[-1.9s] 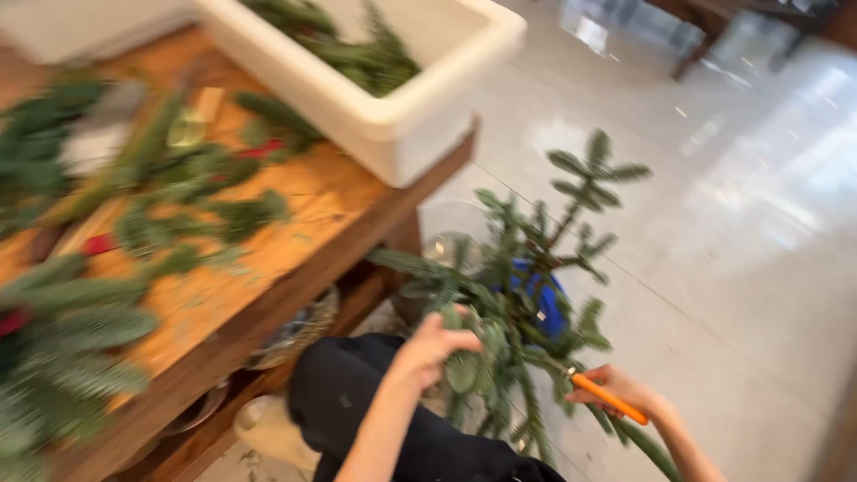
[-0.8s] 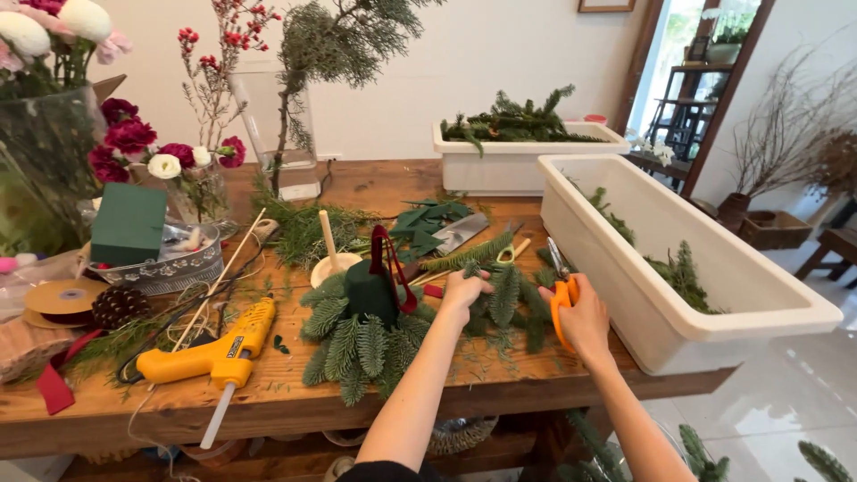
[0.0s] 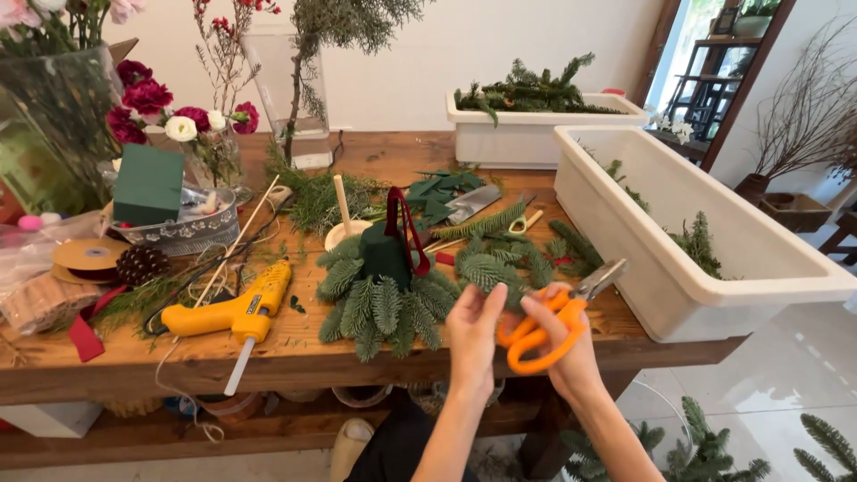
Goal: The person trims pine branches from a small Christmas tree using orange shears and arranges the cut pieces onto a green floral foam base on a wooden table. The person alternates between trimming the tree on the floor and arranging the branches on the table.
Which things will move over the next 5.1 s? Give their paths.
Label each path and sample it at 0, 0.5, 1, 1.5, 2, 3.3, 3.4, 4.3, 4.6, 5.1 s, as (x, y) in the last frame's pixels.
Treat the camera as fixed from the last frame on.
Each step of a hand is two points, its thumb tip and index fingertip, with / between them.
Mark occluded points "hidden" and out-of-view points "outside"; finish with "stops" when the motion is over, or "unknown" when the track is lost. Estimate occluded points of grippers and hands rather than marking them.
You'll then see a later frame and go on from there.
orange-handled shears: (560, 321) (555, 414) (562, 419) (561, 417) (565, 431) (559, 278) stops
small fir sprig: (490, 273) (482, 311) (485, 318) (486, 322) (493, 325) (421, 324) (419, 319) (420, 302) stops
left hand: (505, 289)/(503, 297) (485, 321)/(468, 342) (488, 327)/(470, 349) (488, 332)/(466, 359) (498, 335)/(501, 333) (439, 330)/(450, 318) (445, 330)/(445, 314) (320, 260)/(314, 253) (365, 209)/(353, 190) (400, 229)/(388, 222)
right hand: (529, 305)/(550, 298) (519, 412)/(539, 399) (532, 418)/(547, 419) (526, 416)/(554, 421) (557, 409)/(546, 447) (432, 316)/(414, 302) (423, 307)/(408, 303) (402, 278)/(400, 286) (405, 278)/(401, 288) (409, 283)/(404, 290)

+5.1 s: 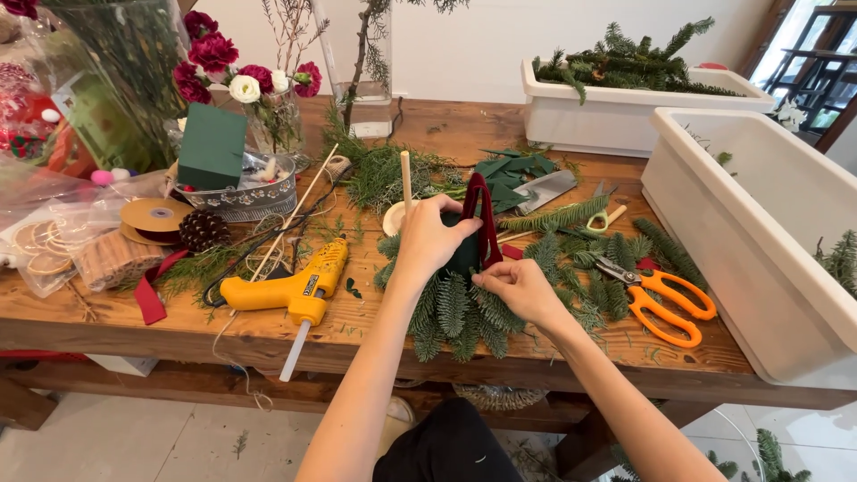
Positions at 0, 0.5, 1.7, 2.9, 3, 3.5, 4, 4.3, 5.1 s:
orange-handled shears: (656, 295) (656, 295) (656, 295) (656, 295) (656, 295) (656, 295) (656, 295) (658, 296) (762, 413)
small fir sprig: (495, 308) (489, 302) (487, 302) (480, 299) (480, 299) hidden hidden hidden hidden
left hand: (481, 221)/(465, 211) (478, 221)/(467, 210) (479, 223)/(465, 209) (387, 377)/(390, 369) (390, 372)/(394, 367) (381, 372)/(388, 369) (440, 371)/(444, 365) (552, 313)/(557, 304) (633, 274)/(623, 235)
right hand: (480, 280)/(474, 287) (475, 272)/(471, 277) (479, 274)/(473, 280) (459, 202)/(456, 210) (457, 202)/(457, 209) (432, 192)/(438, 180) (528, 248)/(534, 207) (680, 318)/(666, 276) (731, 411)/(717, 397)

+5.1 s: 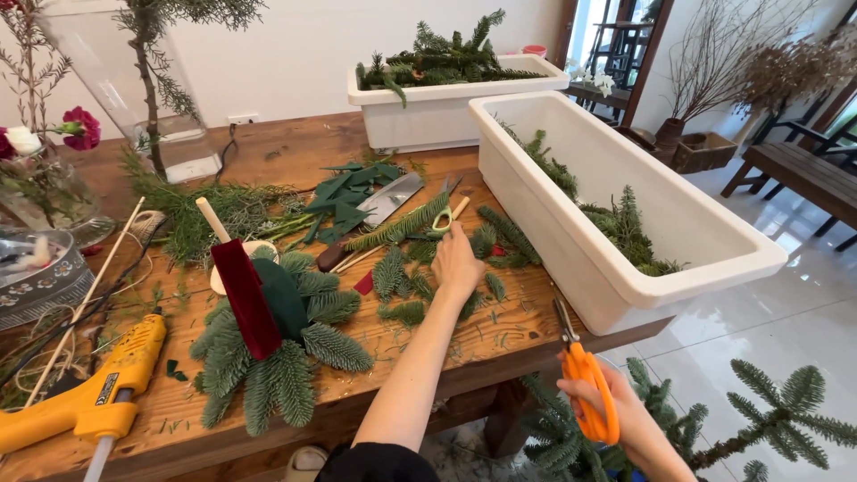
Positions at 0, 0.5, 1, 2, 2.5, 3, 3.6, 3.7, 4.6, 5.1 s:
orange-handled shears: (583, 371) (663, 477) outside outside outside outside outside outside outside outside
large bushy fir branch: hidden (567, 448) (567, 448) (567, 448) (567, 448) (567, 448) (567, 448) (567, 448) (577, 445) (648, 476)
left hand: (475, 264)/(458, 229) (423, 248)/(415, 234) (572, 430)/(571, 427) outside outside outside outside outside (587, 421)/(565, 424) (718, 475)/(709, 472)
right hand: (557, 378)/(551, 366) (634, 468)/(638, 460) outside outside outside outside outside outside outside outside

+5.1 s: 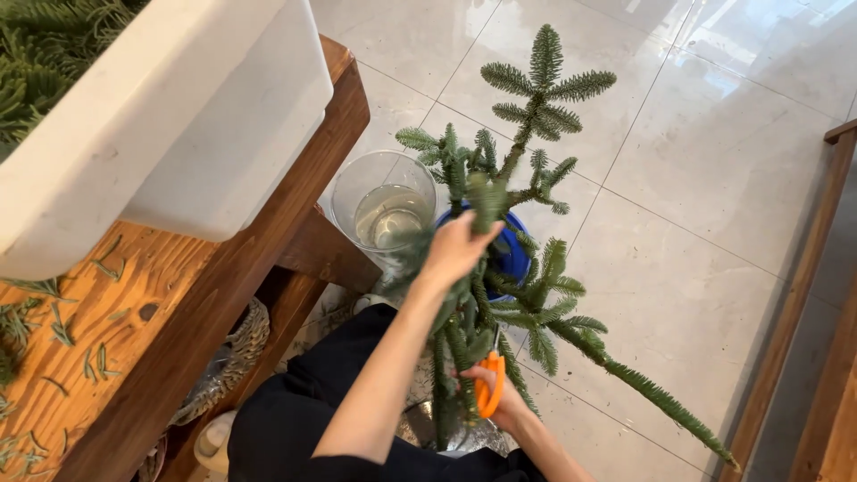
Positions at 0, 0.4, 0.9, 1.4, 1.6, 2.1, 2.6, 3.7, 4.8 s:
orange-handled shears: (491, 375) (570, 353) (538, 227) (469, 184) (458, 178) (459, 182) (511, 331) (511, 327) (574, 345)
large bushy fir branch: (462, 248) (477, 215) (460, 200) (429, 184) (422, 181) (419, 180) (437, 191) stops
large fir branch with long stem: (542, 317) (542, 317) (542, 317) (542, 317) (542, 317) (542, 317) (542, 317) (504, 307) (455, 312)
left hand: (500, 229)/(496, 223) (499, 139)/(499, 156) (420, 236)/(427, 225) (429, 249)/(410, 245) (419, 255)/(397, 242) (386, 262)/(389, 255) (355, 258)/(362, 247) (473, 325)/(482, 311) (414, 329)/(389, 353)
right hand: (460, 372)/(463, 354) (540, 341)/(540, 333) (531, 205)/(531, 218) (460, 166)/(465, 177) (452, 160)/(454, 171) (452, 163)/(453, 174) (487, 322)/(496, 317) (486, 318)/(499, 324) (583, 311)/(568, 322)

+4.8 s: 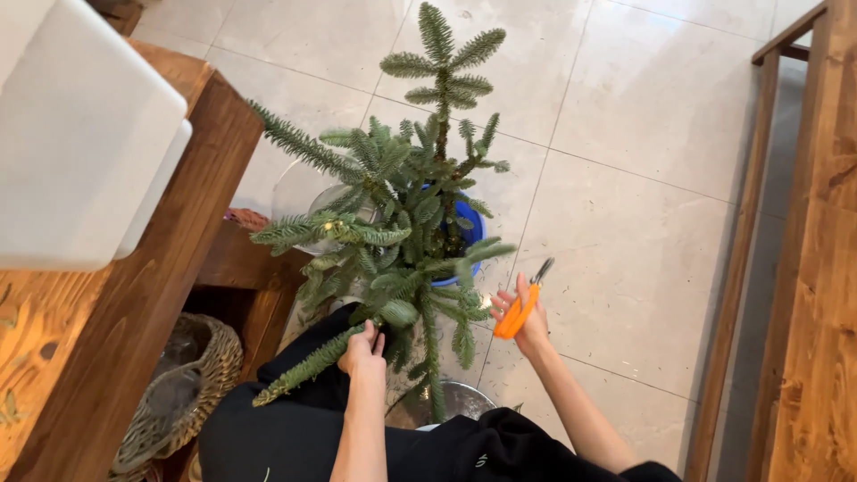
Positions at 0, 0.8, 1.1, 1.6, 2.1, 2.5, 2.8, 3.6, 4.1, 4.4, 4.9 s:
orange-handled shears: (521, 305) (519, 352) (470, 342) (465, 362) (449, 356) (465, 369) (482, 383) (509, 389) (472, 389) (473, 385) (488, 401)
small fir sprig: hidden hidden hidden hidden hidden hidden hidden (441, 339) (446, 340) (450, 345) (382, 353)
large fir branch with long stem: (408, 297) (402, 300) (402, 302) (405, 300) (420, 298) (428, 296) (449, 301) (450, 307) (457, 309) (462, 313) (490, 356)
left hand: (374, 321)/(357, 349) (396, 323)/(386, 323) (393, 316)/(373, 332) (412, 321)/(397, 330) (429, 305)/(413, 297) (452, 316)/(475, 290) (474, 332)/(489, 322) (444, 359)/(439, 329) (450, 359)/(433, 332) (455, 361)/(440, 336) (407, 353)/(412, 351)
right hand: (520, 272)/(515, 285) (499, 336)/(502, 339) (452, 315)/(452, 329) (446, 362)/(444, 348) (433, 340)/(438, 348) (455, 357)/(456, 358) (482, 377)/(473, 369) (491, 382)/(492, 390) (507, 429)/(499, 417) (453, 368)/(455, 382) (463, 371)/(455, 406)

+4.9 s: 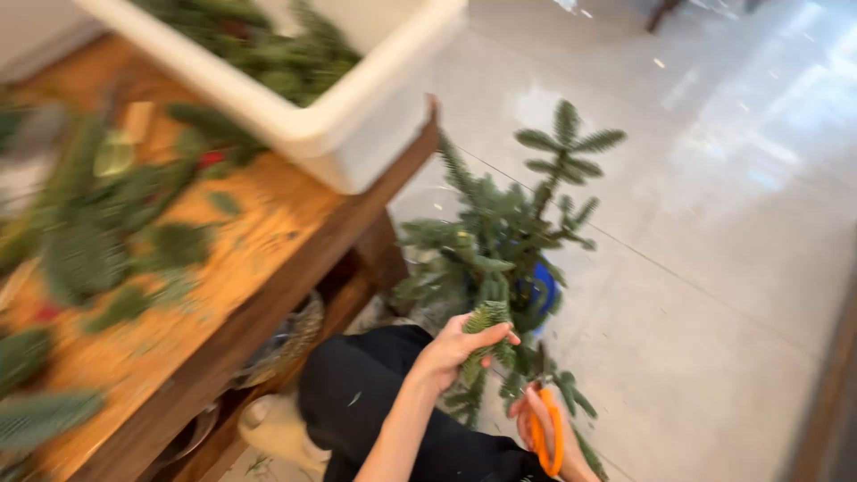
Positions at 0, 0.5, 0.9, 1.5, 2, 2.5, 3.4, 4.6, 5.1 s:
orange-handled shears: (544, 422) (400, 337) (145, 314) (170, 340) (226, 327) (172, 343) outside (270, 416) (258, 443)
green foam base with fir sprigs and red ribbon: (27, 388) (27, 388) (27, 388) outside outside outside outside stops
small fir sprig: (487, 324) (301, 390) outside (104, 413) (172, 394) (124, 410) outside outside outside
small fir sprig: (525, 371) (337, 315) outside stops
left hand: (510, 327)/(510, 332) (320, 380)/(324, 362) outside outside outside outside outside outside outside
right hand: (528, 386)/(511, 418) (355, 343)/(374, 328) (73, 335)/(116, 321) (118, 367)/(135, 337) (190, 356)/(196, 328) (139, 375)/(141, 343) outside (255, 470)/(260, 447) (240, 481)/(255, 456)

